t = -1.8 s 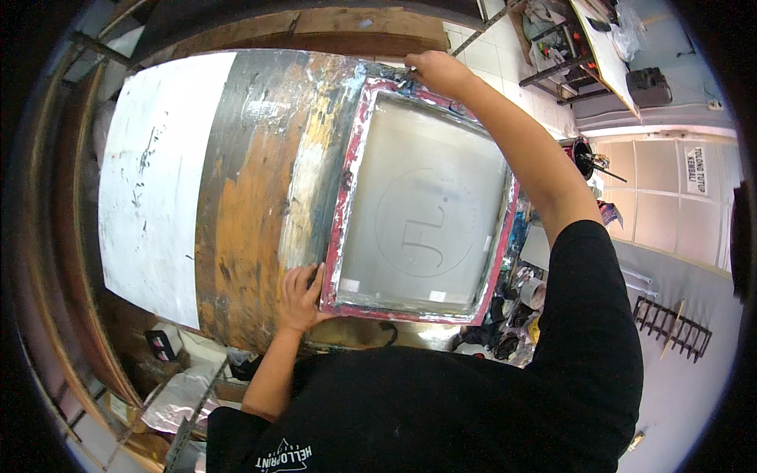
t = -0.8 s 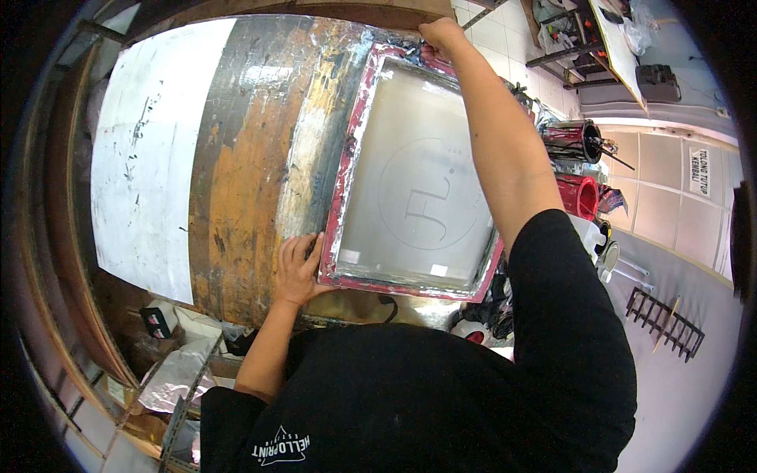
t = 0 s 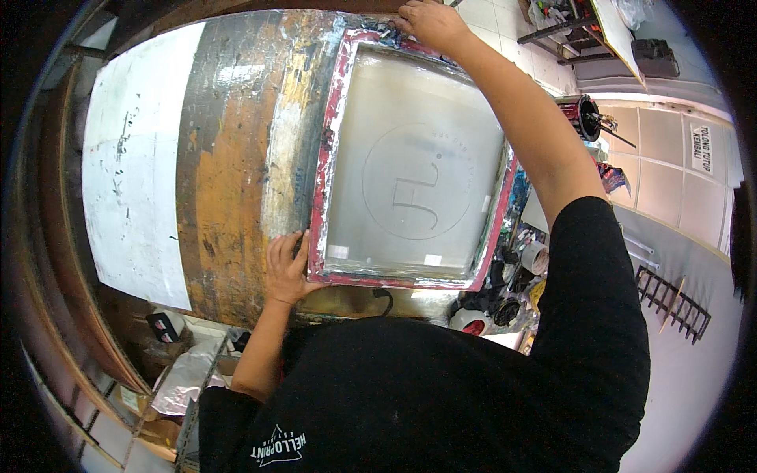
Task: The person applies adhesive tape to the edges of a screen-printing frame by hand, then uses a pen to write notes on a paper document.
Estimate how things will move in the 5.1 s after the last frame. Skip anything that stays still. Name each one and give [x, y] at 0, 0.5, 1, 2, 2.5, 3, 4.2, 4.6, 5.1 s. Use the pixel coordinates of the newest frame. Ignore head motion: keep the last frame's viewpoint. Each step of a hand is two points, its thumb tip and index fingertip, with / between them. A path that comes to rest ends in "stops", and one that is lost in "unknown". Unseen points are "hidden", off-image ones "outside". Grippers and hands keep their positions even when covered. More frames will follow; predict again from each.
red-edged screen-printing frame: [412, 163] [415, 161] [416, 164] [414, 167] [445, 186] [533, 90] [544, 73] [545, 93] [536, 93]
left hand: [330, 278]/[306, 233] [332, 278]/[309, 233] [334, 276]/[311, 230] [321, 265]/[303, 224] [382, 307]/[374, 269] [609, 215]/[546, 99] [698, 127]/[598, 30] [706, 181]/[598, 52] [673, 192]/[539, 81]
right hand: [408, 31]/[410, 26] [400, 21]/[413, 29] [403, 22]/[413, 34] [418, 284]/[432, 261] [461, 299]/[468, 283] [500, 226]/[510, 208] [501, 204]/[499, 198] [498, 197]/[499, 190] [431, 256]/[441, 253]

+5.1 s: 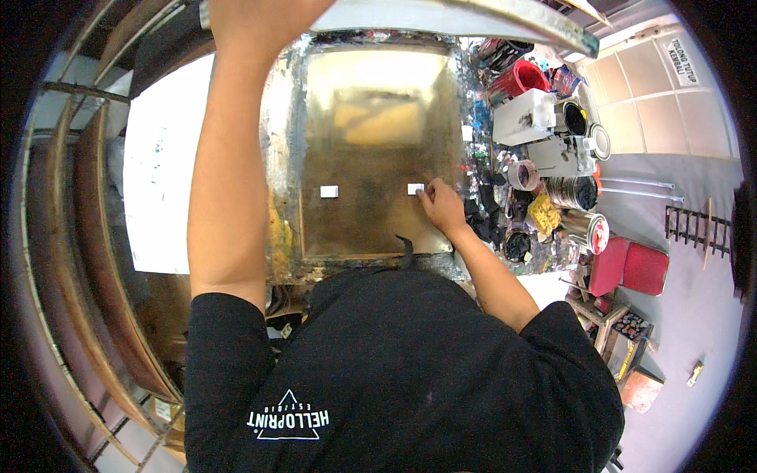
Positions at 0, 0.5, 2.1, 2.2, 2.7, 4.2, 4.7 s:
red-edged screen-printing frame: [414, 14] [388, 120] [379, 117] stops
left hand: outside [366, 201]/[347, 199] [387, 244]/[367, 255] [389, 243]/[369, 254] [388, 241]/[365, 251] [260, 465]/[260, 469] outside
right hand: [420, 195]/[430, 192] [426, 258]/[431, 248] [459, 317]/[460, 315] [459, 313]/[460, 313] [475, 295]/[475, 295] [281, 273]/[276, 265] [307, 274]/[304, 266]

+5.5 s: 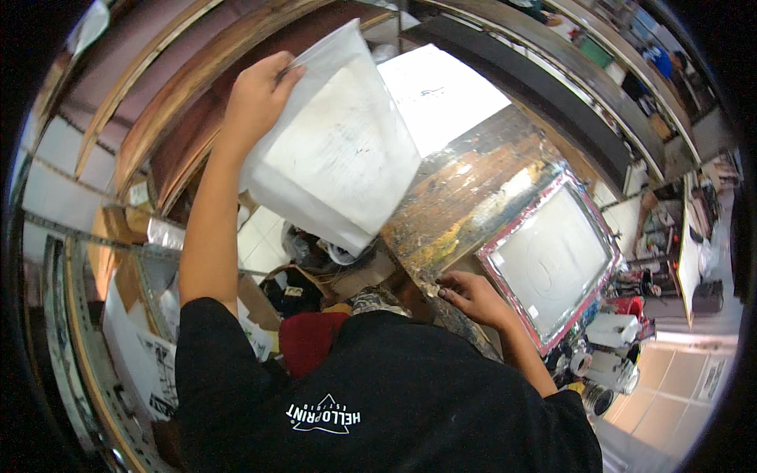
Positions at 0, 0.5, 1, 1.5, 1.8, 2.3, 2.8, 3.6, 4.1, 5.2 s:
translucent plastic document sleeve: [334, 144] [400, 183] [395, 200] [400, 217] [402, 214] [404, 203] [412, 206] stops
white paper form with printed table: hidden hidden hidden hidden hidden hidden hidden hidden [439, 261] [420, 170]
black pen: hidden hidden hidden hidden hidden hidden hidden hidden [424, 283] [477, 191]
left hand: [301, 67]/[288, 66] [432, 217]/[430, 213] [442, 225]/[437, 225] [462, 212]/[458, 210] [464, 224]/[459, 221] [441, 255]/[436, 233] [405, 246]/[402, 242] [404, 237]/[400, 233] [404, 248]/[399, 246] [391, 270]/[374, 240]
right hand: [442, 293]/[442, 281] [460, 306]/[461, 298] [421, 260]/[418, 244] [411, 245]/[410, 232] [415, 250]/[414, 236] [425, 251]/[421, 235] [428, 246]/[426, 235] [429, 238]/[427, 225] [438, 284]/[432, 277] [491, 185]/[480, 173]

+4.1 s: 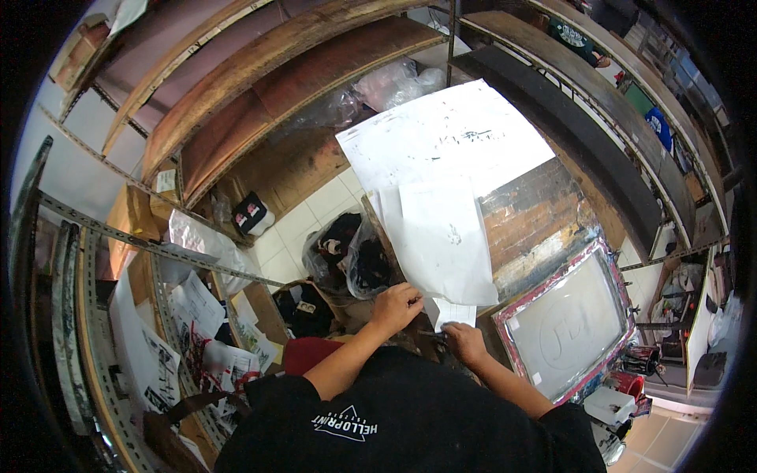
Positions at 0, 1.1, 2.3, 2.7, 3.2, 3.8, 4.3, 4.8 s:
translucent plastic document sleeve: [440, 244] [437, 215] [443, 221] [436, 207] [397, 305] stops
white paper form with printed table: [454, 315] [451, 234] [426, 270] [428, 268] [432, 256] [434, 244] stops
black pen: [435, 335] [506, 269] [457, 327] [448, 316] [456, 302] [449, 297] stops
left hand: [421, 301]/[417, 298] [405, 317]/[392, 284] [394, 322]/[394, 315] [401, 317]/[399, 297] [402, 309]/[404, 289] [407, 297]/[405, 275] [342, 308]/[333, 300] [255, 355]/[234, 363]
right hand: [449, 338]/[444, 329] [521, 262]/[512, 250] [472, 326]/[465, 315] [462, 319]/[459, 308] [468, 306]/[467, 297] [458, 300]/[456, 290] [453, 305]/[451, 294] [456, 304]/[451, 294]

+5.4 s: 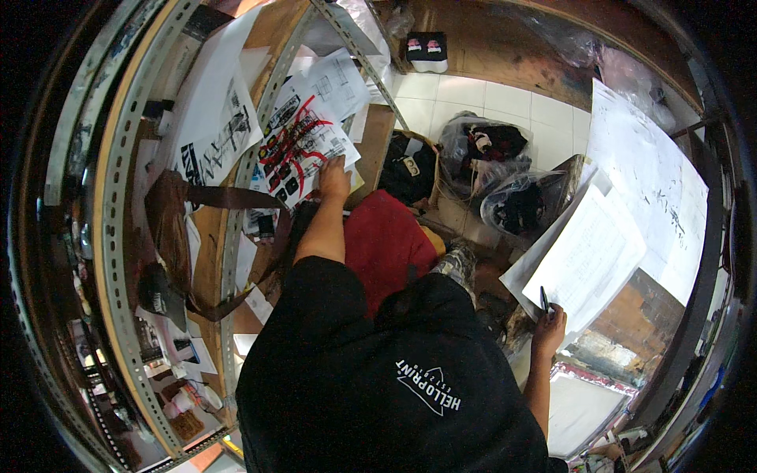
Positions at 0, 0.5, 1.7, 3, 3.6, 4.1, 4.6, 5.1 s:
left hand: [348, 174]/[341, 156] [354, 173]/[345, 155] [358, 175]/[324, 151] [344, 172]/[318, 152] [279, 151]/[278, 159] [278, 150]/[278, 155] [266, 156]/[266, 159] [269, 157]/[267, 162]

